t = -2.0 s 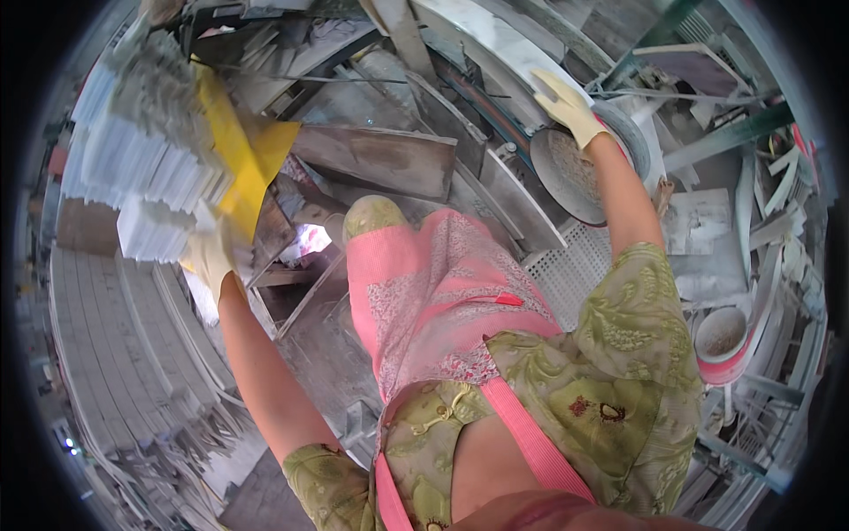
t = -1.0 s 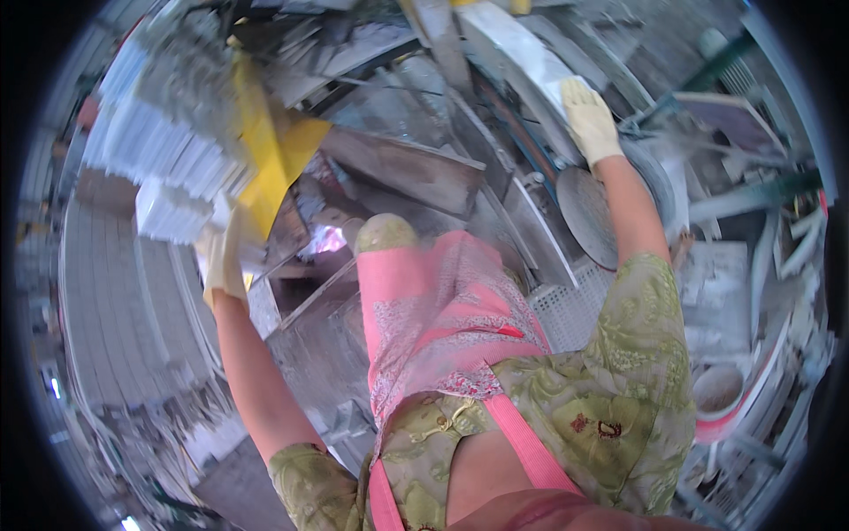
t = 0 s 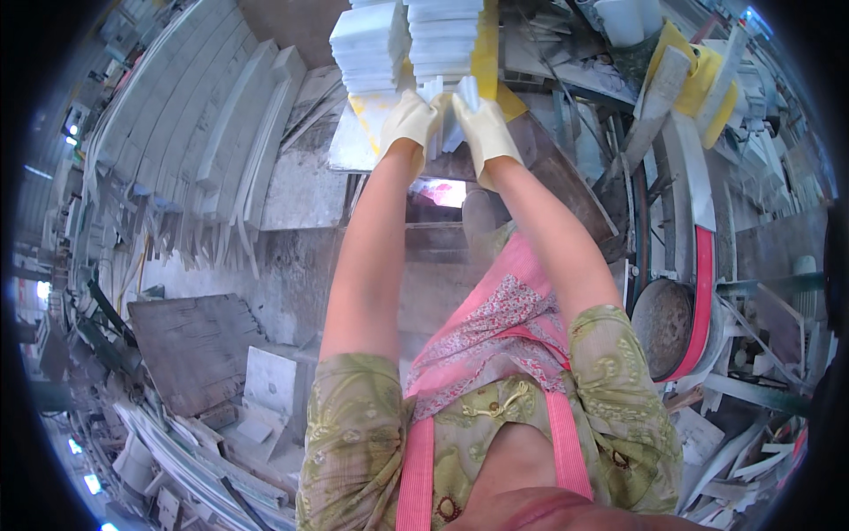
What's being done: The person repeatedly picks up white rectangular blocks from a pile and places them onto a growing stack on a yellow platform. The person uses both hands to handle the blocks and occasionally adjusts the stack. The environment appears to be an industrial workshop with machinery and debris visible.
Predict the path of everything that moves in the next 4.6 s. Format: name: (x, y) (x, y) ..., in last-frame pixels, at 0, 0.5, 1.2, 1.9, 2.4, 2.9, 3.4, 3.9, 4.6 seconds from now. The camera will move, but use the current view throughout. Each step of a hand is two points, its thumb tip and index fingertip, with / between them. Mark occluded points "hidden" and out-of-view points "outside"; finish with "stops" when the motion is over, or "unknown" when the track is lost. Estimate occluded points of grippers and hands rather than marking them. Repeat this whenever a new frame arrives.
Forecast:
stack of white marble tiles: (432, 106) (423, 106) (403, 123) (408, 121) (404, 115) (410, 119) (412, 120) (428, 111) (423, 122)
small bunch of white marble tiles: hidden (708, 193) (701, 199) (701, 212) (702, 243) (708, 215) (699, 205) (653, 136) (457, 102)
left hand: (443, 99)/(414, 103) (448, 108)/(420, 97) (410, 113)/(373, 95) (424, 107)/(389, 97) (415, 97)/(381, 93) (423, 96)/(390, 97) (423, 103)/(385, 94) (446, 103)/(403, 107) (435, 87)/(404, 100)
right hand: (456, 93)/(456, 106) (527, 128)/(529, 122) (669, 165)/(686, 156) (674, 205)/(686, 192) (685, 258)/(704, 232) (704, 224)/(710, 214) (693, 212)/(704, 199) (667, 127)/(649, 126) (434, 109)/(447, 105)

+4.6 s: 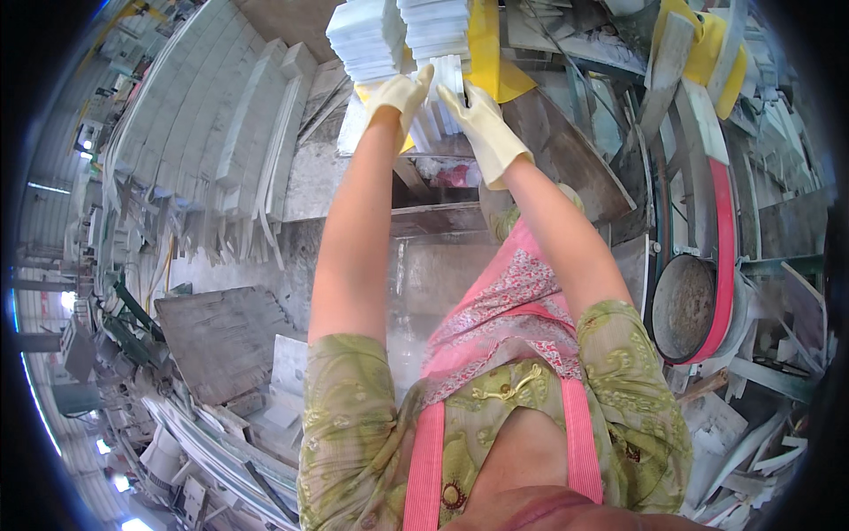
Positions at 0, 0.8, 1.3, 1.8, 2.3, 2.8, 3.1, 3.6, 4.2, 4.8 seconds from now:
stack of white marble tiles: (427, 104) (427, 101) (433, 99) (424, 101) (429, 98) (435, 94) (422, 99) (371, 117) outside outside
left hand: (434, 68)/(408, 84) (417, 141)/(387, 121) (406, 126)/(385, 106) (432, 84)/(396, 102) (428, 86)/(400, 90) (436, 87)/(406, 93) (429, 79)/(410, 88) (360, 118)/(375, 125) outside outside/(359, 7)
right hand: (435, 90)/(450, 85) (463, 105)/(460, 88) (454, 109)/(453, 88) (436, 104)/(449, 86) (429, 140)/(459, 93) (439, 139)/(460, 94) (483, 100)/(474, 89) (403, 125)/(403, 116) outside (375, 2)/outside

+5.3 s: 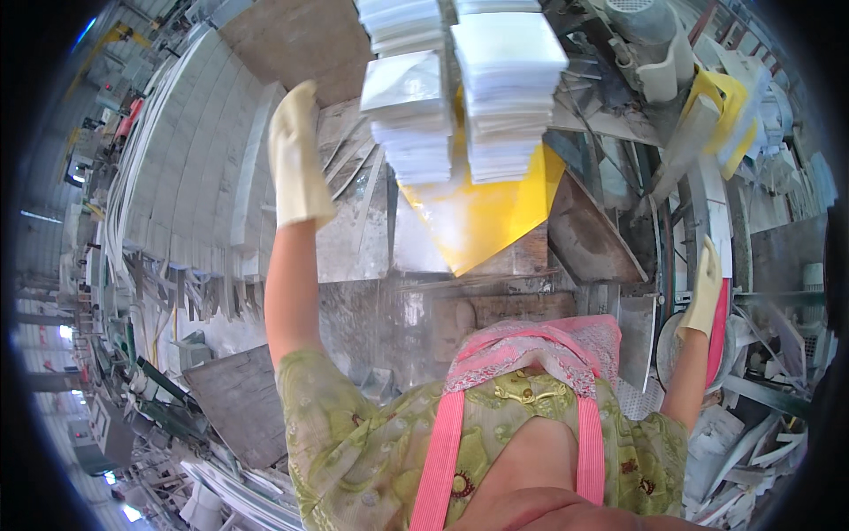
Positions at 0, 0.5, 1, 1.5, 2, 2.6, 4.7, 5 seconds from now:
left hand: (313, 100)/(313, 83) (356, 285)/(361, 285) (409, 307)/(404, 302) (459, 242)/(453, 234) (477, 259)/(472, 245) (492, 265)/(482, 250) (484, 259)/(484, 258) (480, 243)/(483, 231)
right hand: (707, 253)/(705, 238) (717, 311)/(729, 305) (691, 287)/(709, 268) (691, 286)/(709, 269) (690, 291)/(708, 272) (688, 296)/(704, 274) (694, 301)/(714, 285) (695, 303)/(715, 287)

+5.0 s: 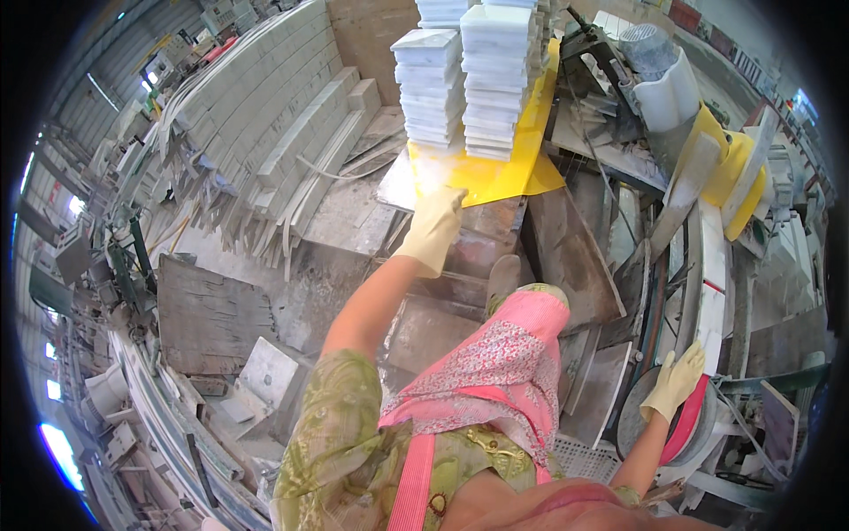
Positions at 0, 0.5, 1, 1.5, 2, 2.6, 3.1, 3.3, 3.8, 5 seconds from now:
small bunch of white marble tiles: hidden (705, 349) (705, 360) (696, 363) (700, 335) (715, 326) (528, 162) (457, 168) (443, 179) (431, 182)
small bunch of white marble tiles: hidden hidden hidden hidden hidden hidden hidden hidden (719, 294) (713, 266)
left hand: (458, 207)/(465, 200) (490, 192)/(485, 179) (486, 189)/(482, 180) (479, 190)/(476, 181) (471, 193)/(470, 183) (487, 196)/(482, 183) (477, 169)/(472, 160) (477, 164)/(465, 166) (451, 167)/(448, 170) (433, 170)/(426, 160)
right hand: (676, 355)/(701, 340) (672, 359)/(698, 348) (679, 371)/(698, 357) (682, 376)/(711, 352) (680, 358)/(708, 330) (708, 327)/(723, 325) (522, 168)/(511, 176) (447, 194)/(454, 191) (691, 283)/(693, 269) (706, 280)/(715, 256)

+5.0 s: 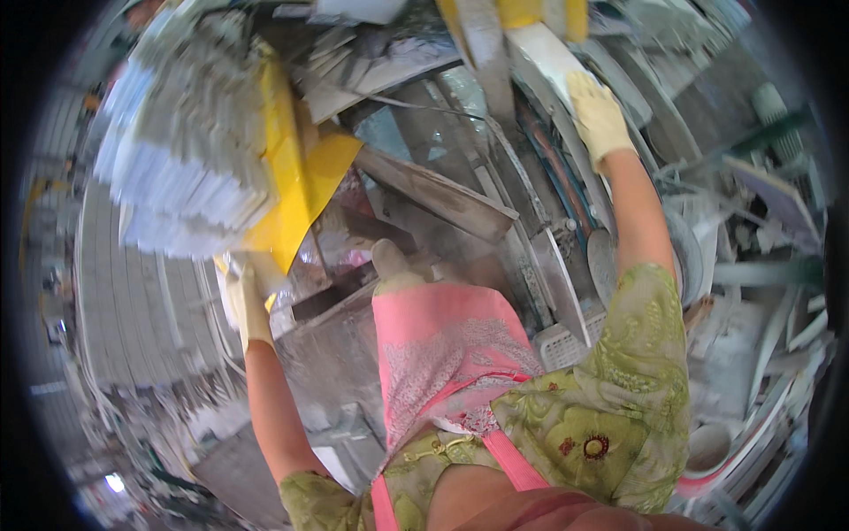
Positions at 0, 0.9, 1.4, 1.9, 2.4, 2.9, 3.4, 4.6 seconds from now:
small bunch of white marble tiles: (255, 271) (274, 250) (271, 243) (268, 253) (269, 253) (268, 249) (270, 245) (271, 253)
small bunch of white marble tiles: (576, 90) (265, 225) hidden hidden hidden hidden hidden hidden
left hand: (247, 261)/(239, 254) (250, 232)/(262, 238) (271, 229)/(267, 237) (268, 245)/(264, 241) (273, 243)/(260, 245) (271, 245)/(262, 244) (273, 241)/(258, 239) (256, 224)/(245, 231)
right hand: (581, 106)/(572, 75) (260, 238)/(274, 225) (315, 206)/(318, 170) (591, 162)/(607, 135) (593, 167)/(613, 145) (592, 165)/(617, 150) (597, 171)/(621, 153) (599, 194)/(625, 172)

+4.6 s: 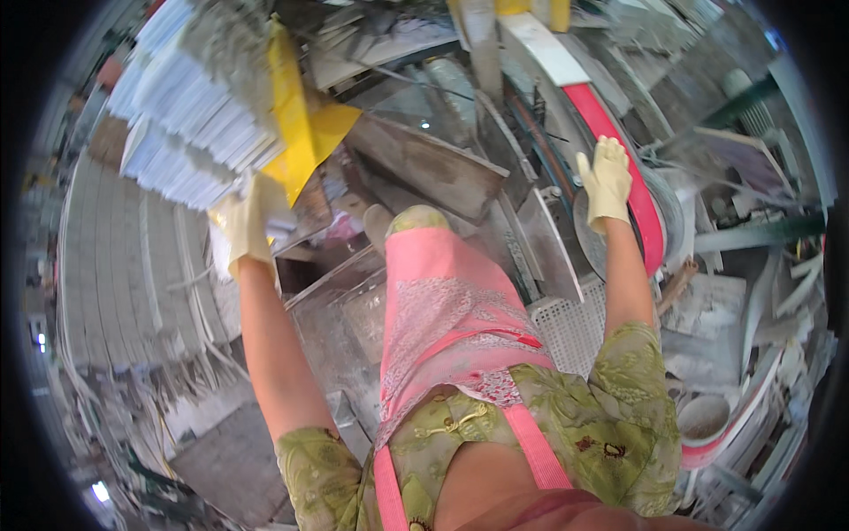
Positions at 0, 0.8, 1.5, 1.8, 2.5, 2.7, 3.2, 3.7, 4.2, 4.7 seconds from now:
right hand: (582, 156)/(605, 137) (587, 164)/(609, 143) (590, 171)/(612, 151) (590, 175)/(613, 153) (593, 181)/(616, 161) (594, 180)/(617, 163) (595, 187)/(619, 167) (597, 194)/(622, 172) unknown

